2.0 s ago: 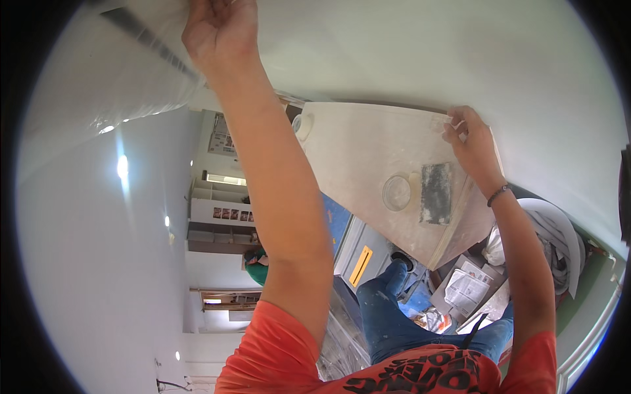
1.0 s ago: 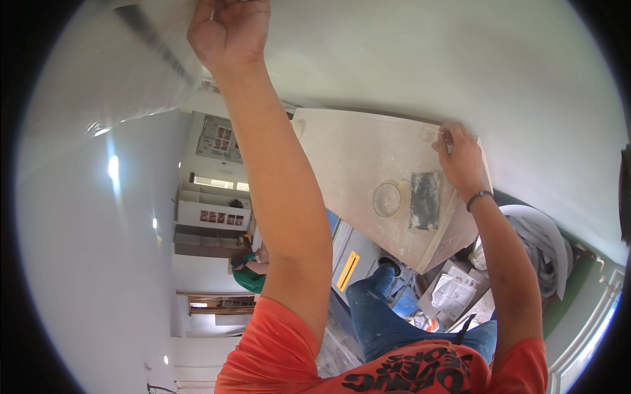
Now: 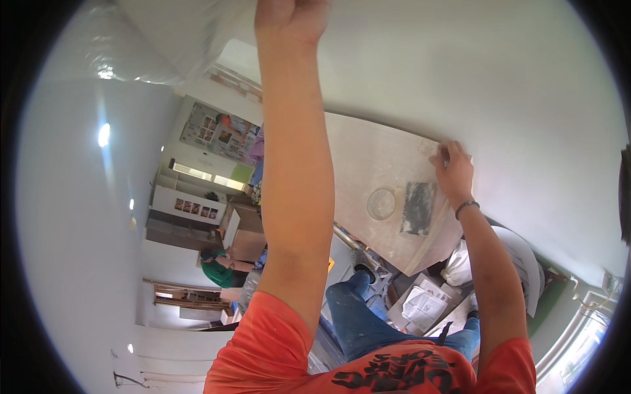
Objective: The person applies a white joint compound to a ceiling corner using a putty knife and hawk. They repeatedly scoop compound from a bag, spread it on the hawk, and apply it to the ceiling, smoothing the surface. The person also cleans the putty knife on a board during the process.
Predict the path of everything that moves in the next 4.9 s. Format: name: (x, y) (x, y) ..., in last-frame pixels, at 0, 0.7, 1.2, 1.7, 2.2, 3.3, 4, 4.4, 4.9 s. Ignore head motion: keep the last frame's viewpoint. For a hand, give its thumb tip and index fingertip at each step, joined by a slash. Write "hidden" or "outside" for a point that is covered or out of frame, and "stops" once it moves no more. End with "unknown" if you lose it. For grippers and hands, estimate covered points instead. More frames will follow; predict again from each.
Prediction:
left hand: outside (331, 123)/(344, 110) (364, 295)/(346, 297) (370, 287)/(355, 289) (355, 288)/(354, 291) (348, 282)/(347, 284) stops
right hand: (440, 153)/(441, 151) (443, 152)/(446, 150) (450, 146)/(451, 143) (457, 141)/(459, 135) (462, 140)/(468, 130) (457, 144)/(464, 137) (397, 195)/(405, 180) (403, 183)/(390, 173) (372, 183)/(360, 176)

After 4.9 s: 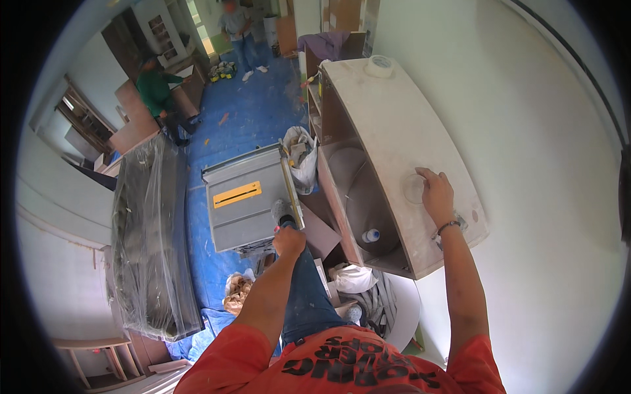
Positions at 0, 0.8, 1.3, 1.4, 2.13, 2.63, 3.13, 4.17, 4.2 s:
right hand: (426, 183)/(421, 170) (487, 213)/(485, 216) (486, 214)/(486, 217) (485, 214)/(485, 217) (485, 213)/(484, 217) stops

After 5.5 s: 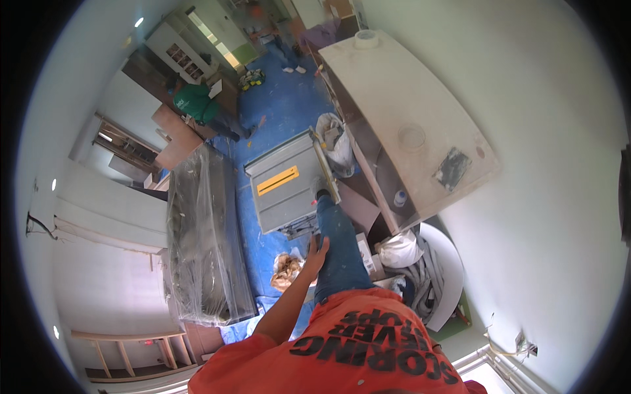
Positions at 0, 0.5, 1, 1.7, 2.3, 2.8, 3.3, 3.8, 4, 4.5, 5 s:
left hand: (327, 237)/(317, 235) (356, 207)/(340, 202) (346, 207)/(336, 199) (340, 251)/(331, 242) (320, 271)/(318, 269) (322, 286)/(320, 284) (368, 235)/(367, 231) (374, 260)/(375, 254) (375, 257)/(376, 252) (379, 245)/(380, 241) (383, 240)/(382, 237)
right hand: (412, 327)/(415, 331) (442, 292)/(441, 291) (416, 311)/(413, 316) (368, 274)/(377, 259) (356, 285)/(358, 275) (382, 265)/(385, 253) (486, 139)/(495, 134) (486, 146)/(488, 148) stops

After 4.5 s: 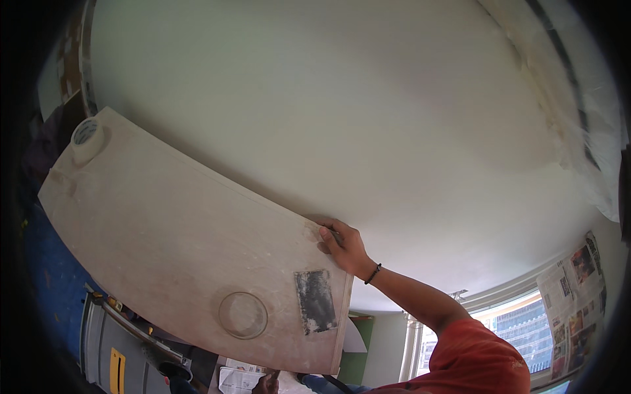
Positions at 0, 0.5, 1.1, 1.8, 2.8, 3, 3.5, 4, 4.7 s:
clear plastic cover sheet: (567, 94) (567, 94) (567, 94) (567, 94) (524, 32) (524, 28) (521, 21) (543, 95) (575, 143)
left hand: (279, 382)/(271, 375) (276, 376)/(269, 371) (327, 214)/(319, 184) (507, 38)/(503, 30) (480, 43)/(482, 28) (482, 43)/(468, 12) (480, 40)/outside (479, 13)/(472, 9) (491, 20)/(496, 29)
right hand: (323, 228)/(320, 224) (320, 230)/(318, 225) (314, 228)/(314, 222) (309, 233)/(309, 226) (330, 221)/(315, 221) (329, 221)/(313, 221) (322, 221)/(307, 222) (309, 226)/(309, 220) (310, 229)/(311, 223)

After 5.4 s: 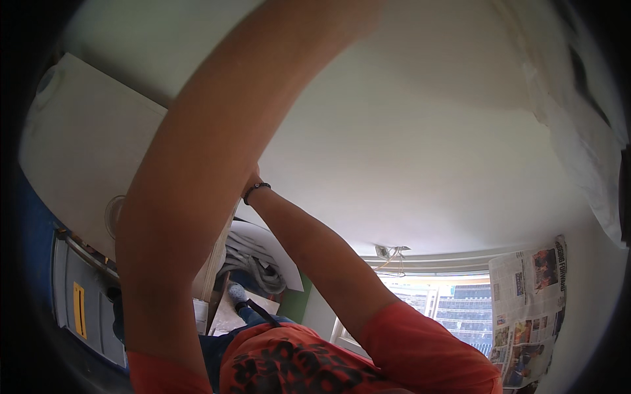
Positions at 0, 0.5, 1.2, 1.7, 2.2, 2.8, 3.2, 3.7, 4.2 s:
strip of beige masking tape: hidden hidden hidden outside outside (60, 236) (117, 186) (313, 40) (390, 43)
clear plastic cover sheet: (577, 108) (575, 121) (574, 138) (576, 104) (565, 100) hidden hidden hidden hidden
left hand: outside (502, 19)/(494, 7) (476, 18)/(469, 15) outside (137, 11)/(136, 8) unknown
right hand: (210, 140)/(214, 137) (211, 150)/(212, 142) (511, 65)/(495, 32) (531, 53)/(515, 19) (538, 60)/(533, 31) (291, 38)/(336, 0) (140, 223)/(134, 124) (344, 78)/(328, 65) (425, 49)/(413, 36)

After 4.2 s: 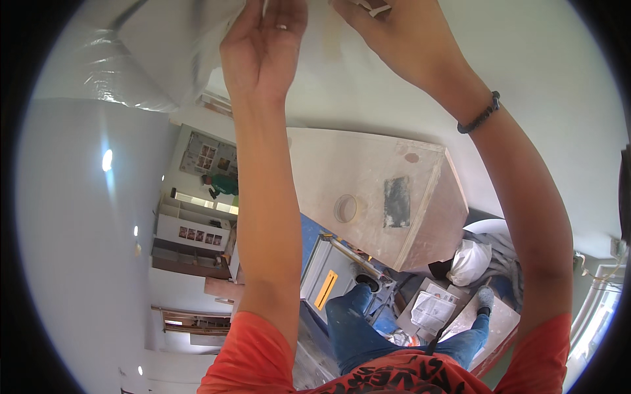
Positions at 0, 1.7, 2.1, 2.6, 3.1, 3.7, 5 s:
strip of beige masking tape: (332, 34) outside outside outside outside outside outside
clear plastic cover sheet: (143, 54) outside outside outside outside outside outside
left hand: (247, 4)/outside outside outside outside outside outside outside
right hand: (347, 3)/(343, 4) outside outside outside outside outside outside

